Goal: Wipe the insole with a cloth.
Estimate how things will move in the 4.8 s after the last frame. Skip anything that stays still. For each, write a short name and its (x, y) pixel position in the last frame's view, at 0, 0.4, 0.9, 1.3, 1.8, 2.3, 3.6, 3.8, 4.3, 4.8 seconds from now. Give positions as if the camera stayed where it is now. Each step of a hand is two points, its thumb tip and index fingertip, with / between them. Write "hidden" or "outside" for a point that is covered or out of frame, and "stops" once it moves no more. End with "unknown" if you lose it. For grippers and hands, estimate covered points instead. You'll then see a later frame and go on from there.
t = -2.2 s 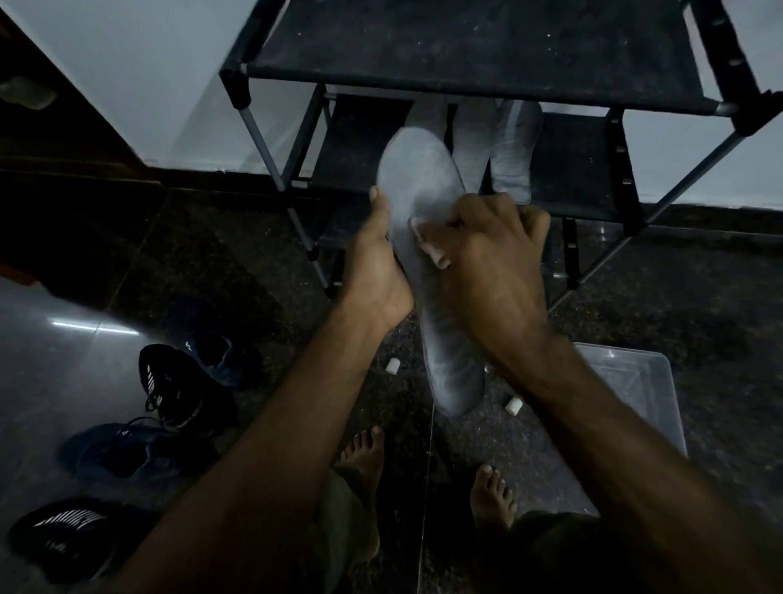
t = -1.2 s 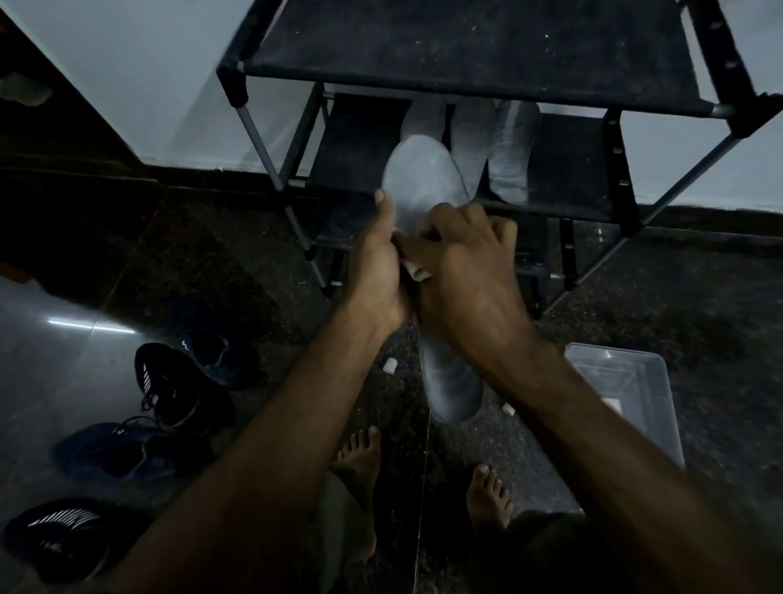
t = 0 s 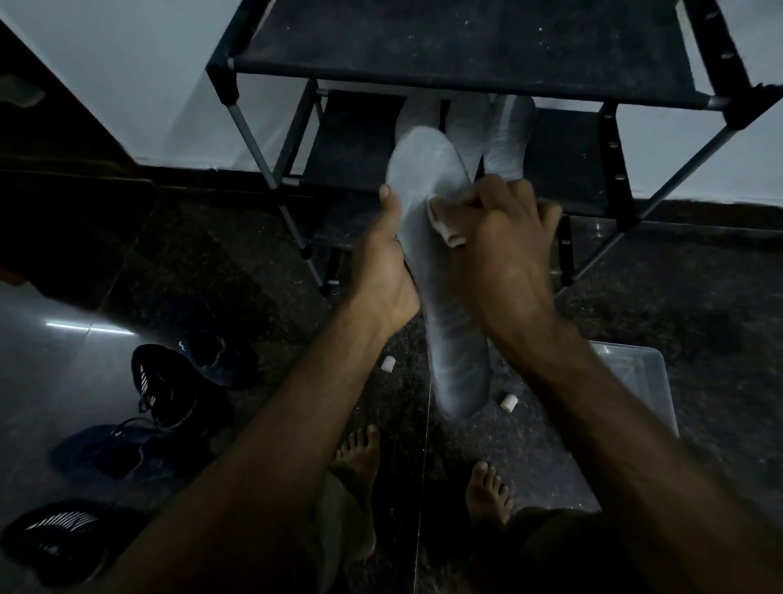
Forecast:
grey insole: (442, 272) (448, 275) (437, 277) (435, 277) (418, 259) (434, 253) (423, 251) (404, 226) (409, 226) (426, 252)
small white cloth: (444, 229) (464, 218) (440, 235) (434, 244) (448, 227) (475, 212) (447, 245) (414, 273) (422, 268) (453, 244)
left hand: (391, 191)/(437, 205) (413, 199)/(453, 222) (396, 195)/(439, 218) (396, 189)/(429, 209) (355, 183)/(413, 194) (380, 187)/(429, 200) (376, 189)/(423, 199) (370, 190)/(421, 205) (374, 190)/(421, 211) (377, 192)/(427, 215)
right hand: (434, 227)/(437, 218) (467, 217)/(466, 204) (432, 233)/(434, 225) (429, 243)/(425, 234) (429, 225)/(420, 208) (451, 196)/(445, 203) (439, 242)/(440, 240) (413, 271)/(408, 262) (419, 270)/(412, 261) (445, 238)/(448, 236)

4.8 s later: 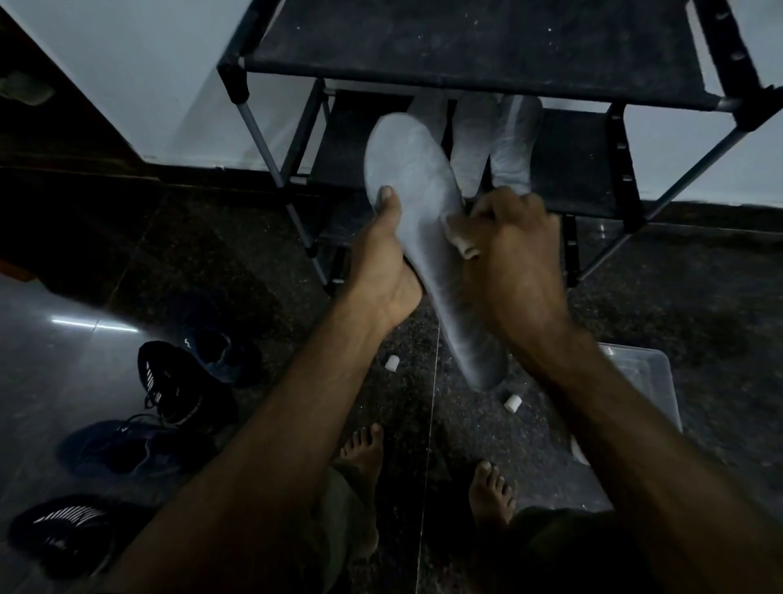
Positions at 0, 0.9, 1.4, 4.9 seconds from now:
right hand: (453, 238)/(456, 235) (481, 247)/(459, 232) (467, 254)/(449, 238) unknown

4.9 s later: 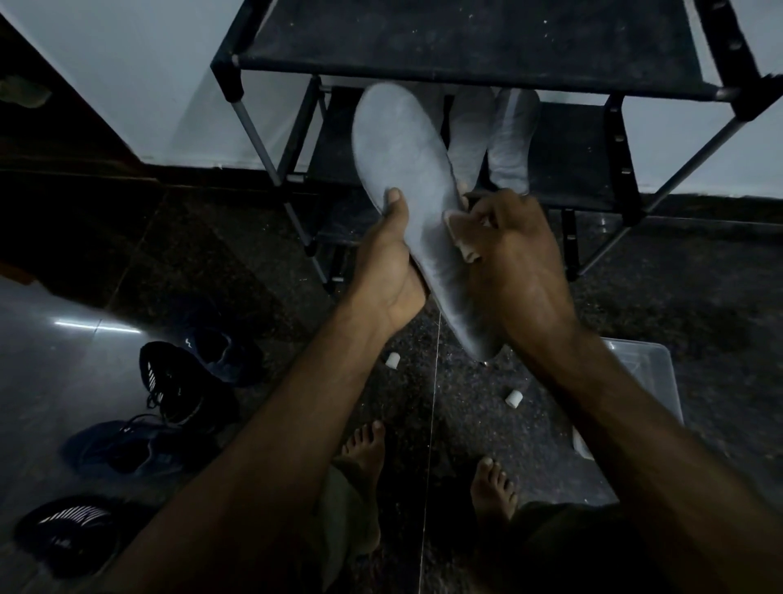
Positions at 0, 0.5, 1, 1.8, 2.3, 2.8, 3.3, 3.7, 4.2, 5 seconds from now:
grey insole: hidden hidden (416, 210) (419, 200) (434, 234) (433, 230) (422, 224) (403, 215) (416, 198) (400, 178)
small white cloth: hidden hidden (439, 249) (441, 243) (456, 222) (467, 227) (479, 219) (475, 221) (498, 204) (435, 248)

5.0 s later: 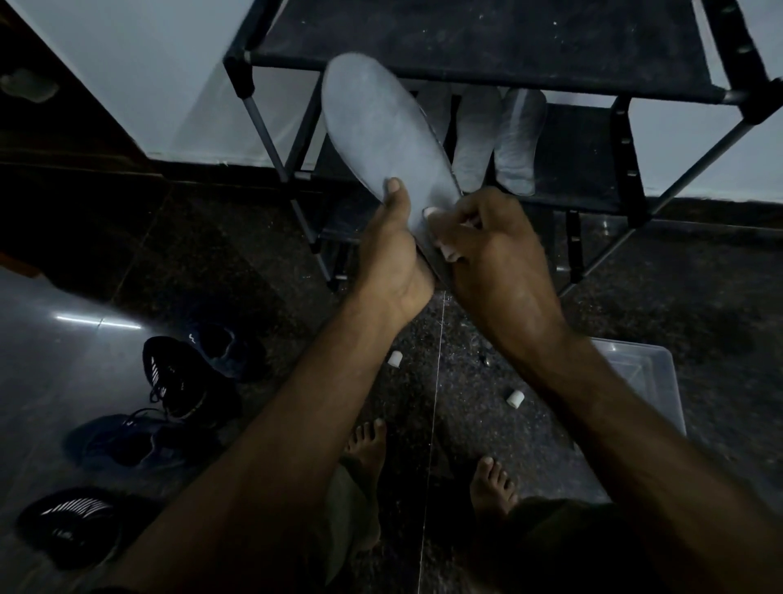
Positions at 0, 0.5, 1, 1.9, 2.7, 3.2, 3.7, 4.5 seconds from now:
grey insole: (410, 175) (412, 183) (414, 185) (421, 180) (414, 192) (415, 180) (404, 177) (400, 170)
small white cloth: (444, 245) (430, 272) (434, 262) (457, 244) (486, 213) (491, 215) (436, 258) (439, 264)
left hand: (389, 183)/(435, 197) (397, 189)/(436, 207) (397, 189)/(440, 207) (400, 186)/(444, 202) (388, 177)/(435, 191) (408, 190)/(461, 191) (400, 186)/(440, 200) (394, 180)/(449, 174)
right hand: (434, 231)/(438, 229) (430, 260)/(416, 256) (445, 258)/(427, 250) (451, 242)/(449, 223) (476, 208)/(468, 187) (477, 203)/(474, 194) (436, 254)/(431, 244) (433, 267)/(431, 250)

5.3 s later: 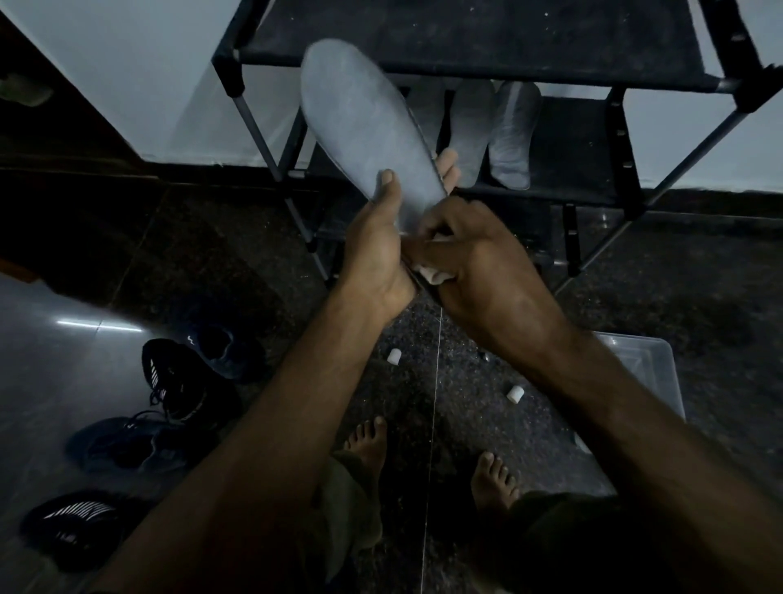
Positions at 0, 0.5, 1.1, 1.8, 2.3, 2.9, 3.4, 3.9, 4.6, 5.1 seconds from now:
grey insole: (395, 159) (389, 163) (406, 166) (408, 174) (411, 177) (410, 160) (390, 141) (385, 142) (387, 143) (397, 142)
small white cloth: (429, 274) (431, 280) (465, 237) (455, 259) (471, 220) (492, 218) (445, 237) (458, 227) (451, 227) (465, 226)
left hand: (390, 177)/(445, 172) (388, 178)/(444, 175) (401, 180)/(460, 177) (400, 185)/(460, 189) (400, 182)/(458, 185) (403, 177)/(465, 179) (400, 179)/(446, 172) (391, 176)/(441, 165) (393, 173)/(447, 168) (399, 176)/(454, 174)
right hand: (415, 263)/(400, 250) (418, 269)/(405, 258) (474, 230)/(452, 216) (444, 244)/(428, 238) (452, 215)/(445, 205) (460, 217)/(463, 208) (433, 224)/(437, 224) (453, 213)/(452, 221) (446, 220)/(443, 219) (456, 213)/(455, 211)

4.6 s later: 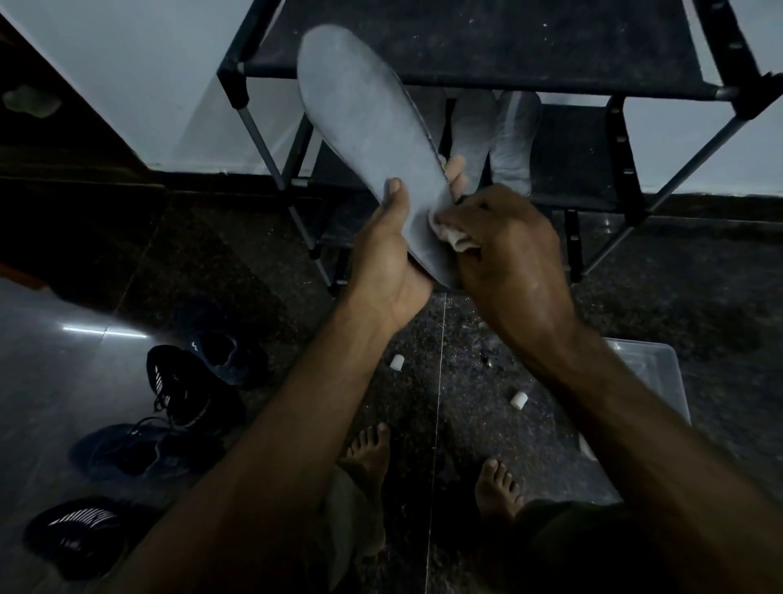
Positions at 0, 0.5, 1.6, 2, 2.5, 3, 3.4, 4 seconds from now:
grey insole: (389, 153) (398, 152) (402, 154) (406, 160) (400, 167) (393, 176) (399, 178) (390, 164)
small white cloth: (453, 235) (466, 234) (433, 274) (445, 263) (438, 286) (437, 293) (442, 285) (486, 236)
left hand: (394, 182)/(448, 177) (400, 185)/(455, 182) (402, 190)/(461, 191) (407, 192)/(464, 192) (401, 198)/(457, 203) (392, 198)/(450, 200) (399, 198)/(457, 199) (391, 183)/(441, 173)
right hand: (447, 229)/(444, 227) (457, 222)/(456, 219) (436, 269)/(424, 253) (443, 259)/(431, 243) (441, 269)/(418, 263) (444, 290)/(415, 278) (436, 280)/(417, 266) (461, 232)/(459, 222)

